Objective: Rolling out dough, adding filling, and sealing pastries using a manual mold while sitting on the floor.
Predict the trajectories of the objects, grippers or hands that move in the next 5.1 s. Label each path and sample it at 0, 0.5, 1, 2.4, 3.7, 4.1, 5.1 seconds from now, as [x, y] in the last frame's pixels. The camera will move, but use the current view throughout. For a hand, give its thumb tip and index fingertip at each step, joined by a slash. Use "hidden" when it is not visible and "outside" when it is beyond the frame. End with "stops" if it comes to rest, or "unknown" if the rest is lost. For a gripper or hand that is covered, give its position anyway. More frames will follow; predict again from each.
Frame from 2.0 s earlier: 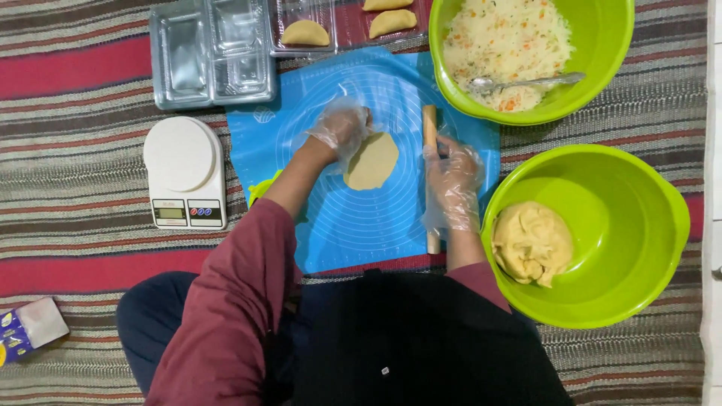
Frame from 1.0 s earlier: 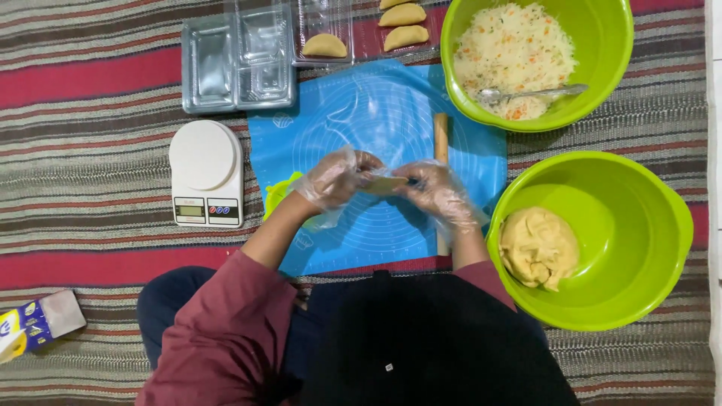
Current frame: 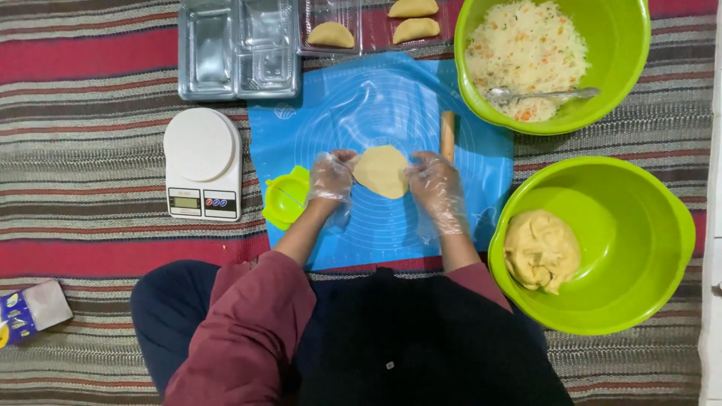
wooden rolling pin: [447, 169] [445, 171] [380, 187] [397, 144] [403, 158] [406, 130] [366, 164]
left hand: [353, 160]/[355, 155] [325, 145]/[321, 146] [347, 161]/[324, 138] [373, 104]/[352, 69] [411, 225]/[392, 184] [410, 224]/[391, 186] [405, 221]/[395, 189]
right hand: [409, 170]/[410, 157] [438, 177]/[451, 159] [379, 183]/[399, 189] [425, 116]/[439, 89] [415, 131]/[421, 132] [410, 98]/[417, 102] [388, 153]/[388, 128]

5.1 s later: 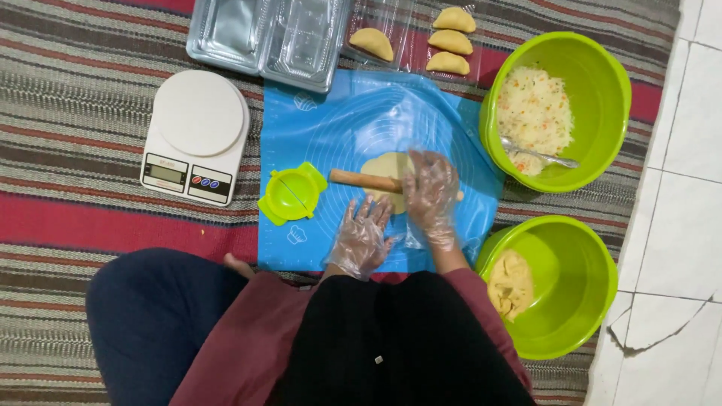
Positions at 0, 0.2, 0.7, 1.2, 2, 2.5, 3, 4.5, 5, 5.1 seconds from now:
wooden rolling pin: [397, 186] [399, 180] [403, 160] [407, 151] [392, 185] [394, 185] [404, 181] [402, 181] [400, 200] [397, 199]
left hand: [395, 239]/[390, 206] [396, 239]/[392, 204] [402, 241]/[393, 206] [399, 242]/[395, 205] [392, 233]/[388, 198] [387, 240]/[386, 197] [393, 235]/[389, 199] [394, 222]/[377, 187] [388, 221]/[370, 186] [389, 220]/[372, 184]
right hand: [403, 175]/[407, 150] [405, 155]/[417, 127] [414, 114]/[433, 88] [413, 134]/[420, 115] [408, 204]/[406, 203] [389, 188]/[400, 193] [397, 181]/[409, 194] [401, 191]/[407, 175] [397, 189]/[407, 201] [391, 203]/[397, 198]

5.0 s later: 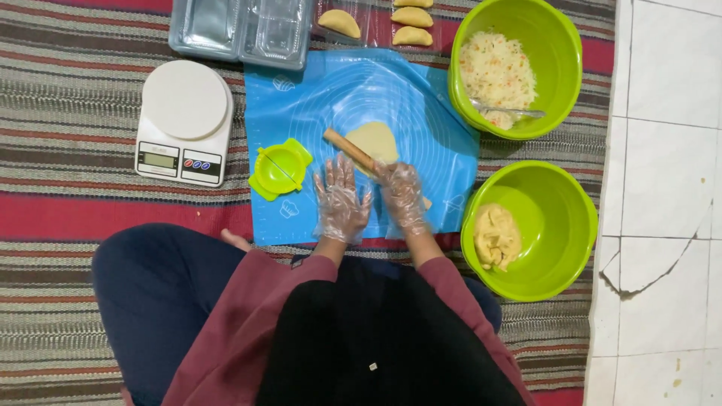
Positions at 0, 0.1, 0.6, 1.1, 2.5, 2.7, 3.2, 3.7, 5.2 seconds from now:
wooden rolling pin: [377, 169] [374, 169] [369, 178] [370, 181] [369, 160] [365, 164] [362, 170] [406, 137] [405, 150]
left hand: [369, 192]/[347, 161] [370, 191]/[348, 159] [366, 194]/[359, 164] [366, 202]/[352, 171] [363, 167]/[361, 143] [362, 169]/[358, 145] [360, 175]/[354, 149] [360, 182]/[358, 153] [359, 176]/[354, 153]
right hand: [372, 159]/[384, 171] [369, 174]/[374, 169] [383, 191]/[374, 183] [373, 195]/[375, 181] [360, 170]/[378, 173] [373, 183]/[368, 172] [363, 195]/[370, 173] [424, 154]/[419, 140] [442, 213]/[444, 216]

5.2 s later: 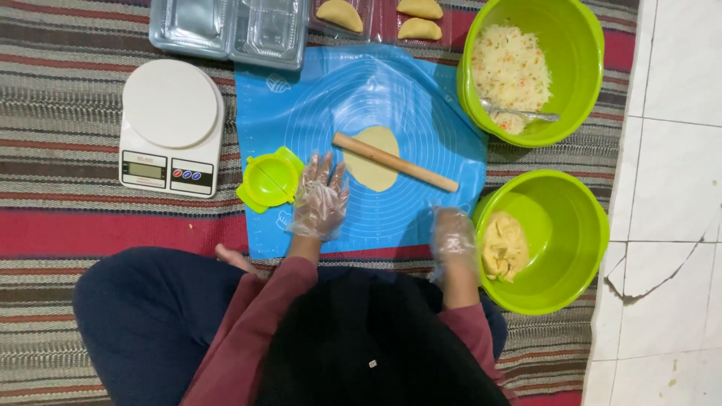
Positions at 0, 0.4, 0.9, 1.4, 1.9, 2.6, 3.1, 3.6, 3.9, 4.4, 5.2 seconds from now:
wooden rolling pin: [396, 162] [392, 164] [388, 181] [381, 199] [379, 203] [394, 177] [396, 174] [400, 174] [404, 174] [411, 171] [420, 172]
right hand: [433, 225]/[435, 227] [397, 178]/[391, 154] [393, 192]/[388, 176] [395, 191]/[393, 186] [375, 215]/[383, 197] [385, 184]/[396, 173] [387, 170]/[403, 166] [390, 166]/[408, 155] [395, 164]/[411, 155] [408, 159]/[419, 153] [383, 170]/[403, 156]

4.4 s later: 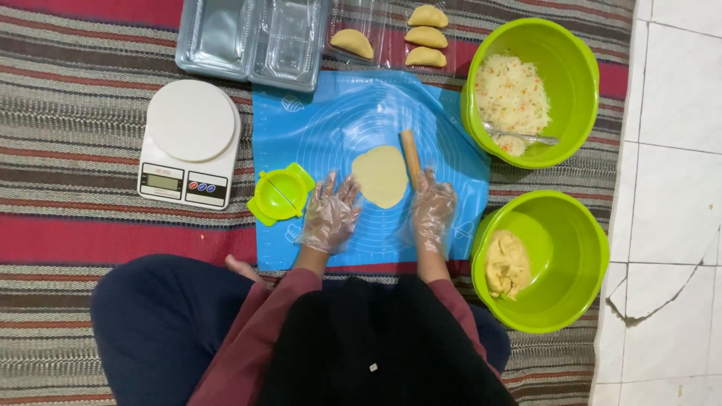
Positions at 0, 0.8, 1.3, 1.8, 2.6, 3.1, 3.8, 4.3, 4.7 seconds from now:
flat round dough sheet: [380, 176] [380, 176] [378, 172] [378, 174] [377, 172] [374, 175] [369, 182] [368, 201] [350, 215]
left hand: [360, 210]/[360, 185] [359, 207]/[355, 182] [357, 207]/[353, 184] [359, 208]/[353, 185] [358, 208]/[352, 185] [359, 208]/[353, 185] [360, 205]/[353, 183] [357, 191]/[361, 184] [333, 206]/[340, 200]
right hand: [417, 175]/[427, 170] [391, 185]/[412, 173] [394, 172]/[405, 169] [403, 169]/[409, 171] [403, 165]/[405, 167] [390, 171]/[396, 168] [384, 179]/[388, 173] [382, 205]/[382, 197] [372, 203]/[373, 198]

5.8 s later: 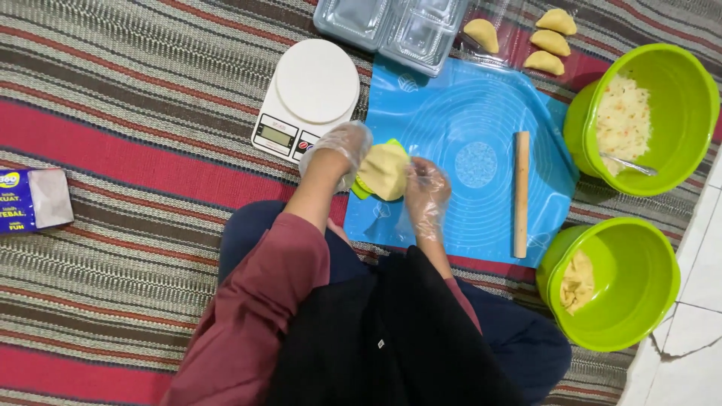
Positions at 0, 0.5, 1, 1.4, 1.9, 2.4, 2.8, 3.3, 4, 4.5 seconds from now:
flat round dough sheet: [384, 171] [384, 170] [385, 168] [383, 166] [386, 159] [374, 154] [372, 169] [369, 166] [382, 182] [454, 217]
lime green pastry mold: [379, 170] [379, 170] [379, 170] [379, 170] [379, 170] [379, 170] [379, 170] [370, 163] [384, 173] [447, 216]
left hand: [356, 159]/[356, 162] [340, 163]/[337, 161] [333, 159]/[333, 161] [331, 166]/[335, 164] [361, 149]/[369, 144] [356, 167]/[355, 167] [384, 168]/[383, 167] [329, 168]/[335, 141] [356, 191]/[346, 171] [382, 148]/[433, 156]
right hand: [406, 165]/[412, 159] [395, 186]/[415, 181] [377, 195]/[384, 198] [375, 192]/[384, 195] [408, 177]/[406, 178] [403, 152]/[398, 151] [419, 163]/[403, 161] [371, 156]/[370, 123] [387, 169]/[413, 150] [483, 211]/[496, 190]

